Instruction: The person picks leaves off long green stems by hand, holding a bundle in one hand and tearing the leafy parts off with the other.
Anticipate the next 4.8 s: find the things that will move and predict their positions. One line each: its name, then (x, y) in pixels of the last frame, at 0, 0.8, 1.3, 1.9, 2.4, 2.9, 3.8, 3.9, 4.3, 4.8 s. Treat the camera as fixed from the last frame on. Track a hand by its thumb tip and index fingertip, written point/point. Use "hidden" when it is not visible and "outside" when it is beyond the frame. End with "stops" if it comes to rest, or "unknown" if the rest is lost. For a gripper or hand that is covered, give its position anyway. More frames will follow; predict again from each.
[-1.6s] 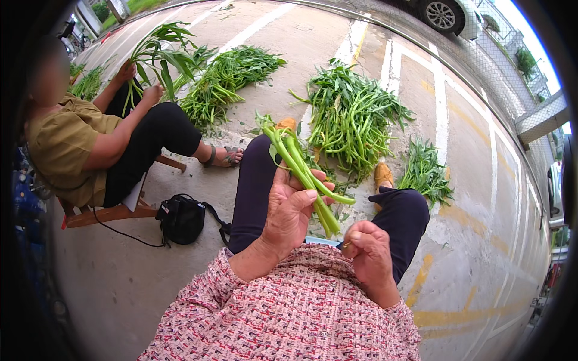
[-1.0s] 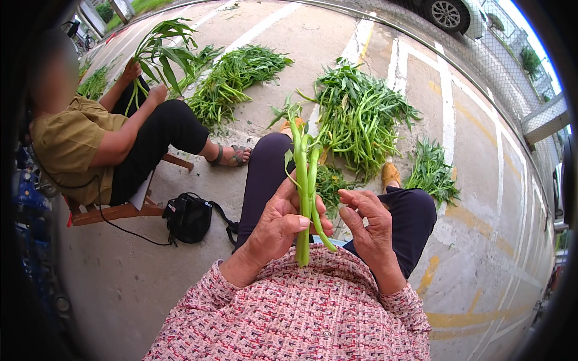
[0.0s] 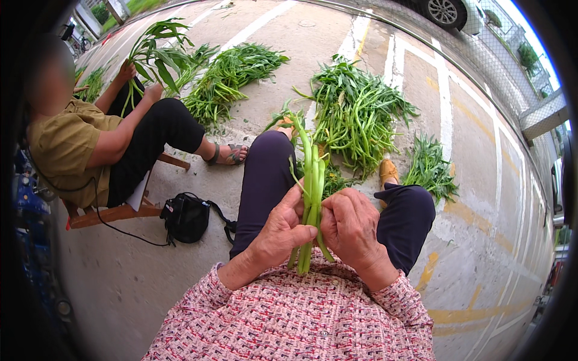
bundle of long green water spinach stems: (312, 185) (299, 192) (324, 193) (323, 196) (321, 198) (319, 198) (315, 201) (316, 201) (313, 203) (300, 190)
left hand: (317, 231)/(314, 176) (283, 232)/(304, 180) (309, 249)/(323, 196) (323, 251)/(324, 195) (325, 246)/(322, 193) (325, 246)/(321, 195) (321, 241)/(320, 197) (321, 241)/(321, 197) (320, 238)/(312, 197) (312, 216)/(296, 179)
right hand: (328, 206)/(329, 203) (318, 218)/(313, 213) (333, 209)/(321, 213) (331, 215)/(323, 214) (331, 222)/(335, 199) (333, 220)/(336, 215) (331, 218)/(334, 216) (332, 218)/(335, 216) (365, 200)/(370, 197) (334, 244)/(337, 239)

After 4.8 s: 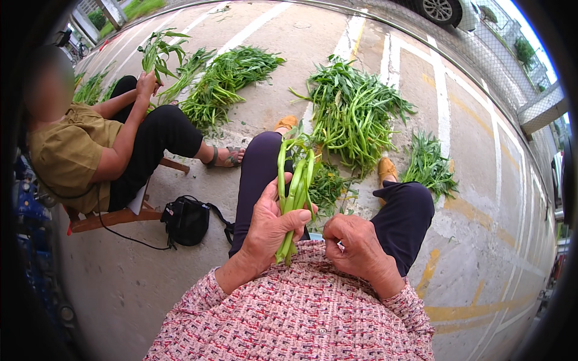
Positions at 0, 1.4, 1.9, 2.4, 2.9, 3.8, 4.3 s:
bundle of long green water spinach stems: (296, 188) (297, 184) (296, 186) (294, 184) (287, 180) (249, 182) (267, 173)
left hand: (309, 214)/(293, 178) (313, 222)/(291, 179) (311, 218)/(294, 182) (307, 220)/(289, 179) (292, 223)/(282, 177) (253, 213)/(249, 168) (270, 207)/(266, 161)
right hand: (332, 241)/(335, 236) (318, 224)/(324, 224) (312, 231)/(313, 230) (308, 232)/(310, 229) (319, 222)/(319, 219) (306, 207)/(307, 204) (347, 197)/(346, 186)

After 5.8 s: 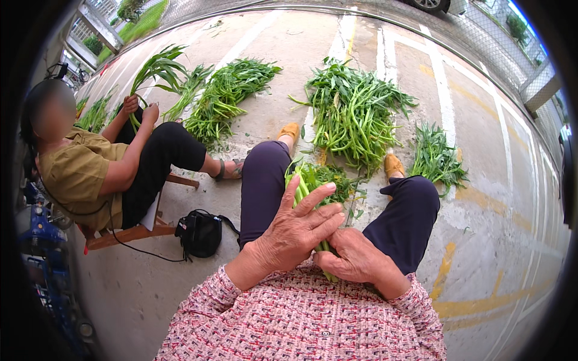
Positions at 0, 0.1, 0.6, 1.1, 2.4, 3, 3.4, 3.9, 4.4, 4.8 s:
bundle of long green water spinach stems: (304, 197) (311, 195) (265, 180) (261, 187) (278, 192) (279, 198) (263, 197) (254, 192) (256, 192) (270, 196)
left hand: (321, 231)/(338, 215) (321, 227)/(331, 215) (249, 174)/(242, 171) (239, 180)/(233, 176) (281, 186)/(269, 183) (270, 188)/(261, 184) (251, 194)/(244, 188) (237, 204)/(230, 195) (239, 202)/(230, 195) (289, 211)/(283, 202)
right hand: (319, 252)/(322, 242) (318, 253)/(324, 248) (327, 235)/(324, 244) (317, 242)/(319, 249) (283, 207)/(286, 204) (333, 188)/(328, 193) (376, 174)/(374, 176) (384, 169)/(383, 174) (374, 181)/(377, 178) (339, 204)/(321, 218)

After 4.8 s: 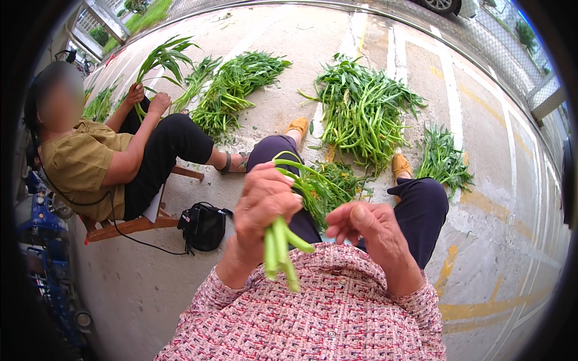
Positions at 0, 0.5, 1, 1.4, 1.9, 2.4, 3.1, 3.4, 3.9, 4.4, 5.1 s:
bundle of long green water spinach stems: (284, 194) (306, 195) (308, 194) (298, 179) (269, 166) (274, 171) (281, 176) (281, 176) (271, 178) (267, 177) hidden
left hand: (303, 210)/(297, 200) (324, 230)/(329, 221) (280, 201)/(276, 177) (299, 193)/(312, 191) (265, 188)/(277, 186) (262, 201)/(278, 199) (269, 209)/(285, 210) (269, 209)/(285, 210) (263, 203)/(279, 203) (260, 201)/(275, 199) unknown
right hand: (355, 204)/(334, 218) (311, 253)/(309, 267) (303, 244)/(314, 244) (295, 243)/(307, 229) (334, 209)/(336, 202) (327, 189)/(336, 170) (327, 178)/(335, 163) (329, 177)/(332, 173) (335, 188)/(328, 190) (345, 194)/(337, 195) (355, 194)/(348, 199)

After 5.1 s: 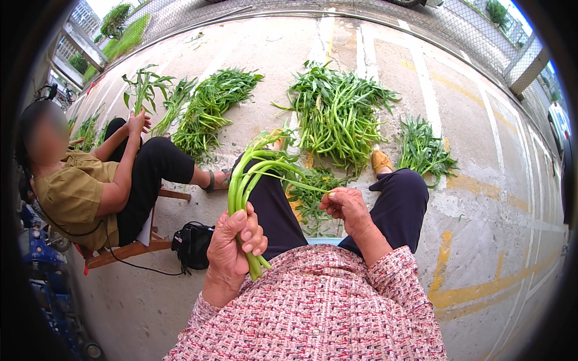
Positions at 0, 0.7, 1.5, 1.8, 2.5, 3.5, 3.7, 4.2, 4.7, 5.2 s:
right hand: (332, 194)/(325, 201) (342, 193)/(337, 183) (328, 194)/(326, 184) (307, 202)/(305, 191) (273, 200)/(271, 186) (308, 201)/(299, 199) (305, 200)/(299, 196) (278, 202)/(276, 185) (291, 202)/(285, 202) (310, 207)/(299, 205)

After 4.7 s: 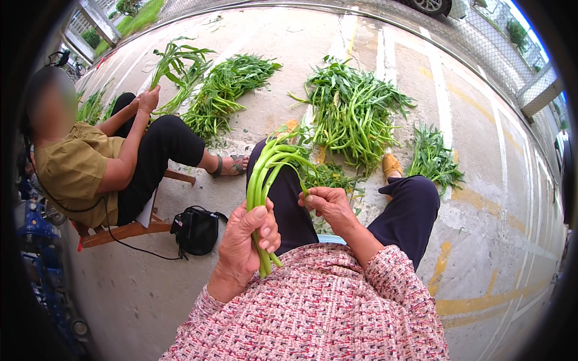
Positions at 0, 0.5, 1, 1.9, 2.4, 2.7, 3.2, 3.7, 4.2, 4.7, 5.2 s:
bundle of long green water spinach stems: (262, 183) (262, 182) (268, 185) (267, 183) (273, 185) (286, 188) (293, 191) (288, 189) (283, 186) (280, 186) (280, 181)
right hand: (307, 196)/(300, 196) (325, 203)/(315, 200) (331, 201)/(323, 200) (346, 191)/(339, 191) (331, 197)/(328, 189) (320, 201)/(320, 182) (321, 204)/(316, 199) (326, 204)/(322, 205) (322, 209)/(316, 202) (326, 201)/(320, 202) (329, 197)/(323, 201)

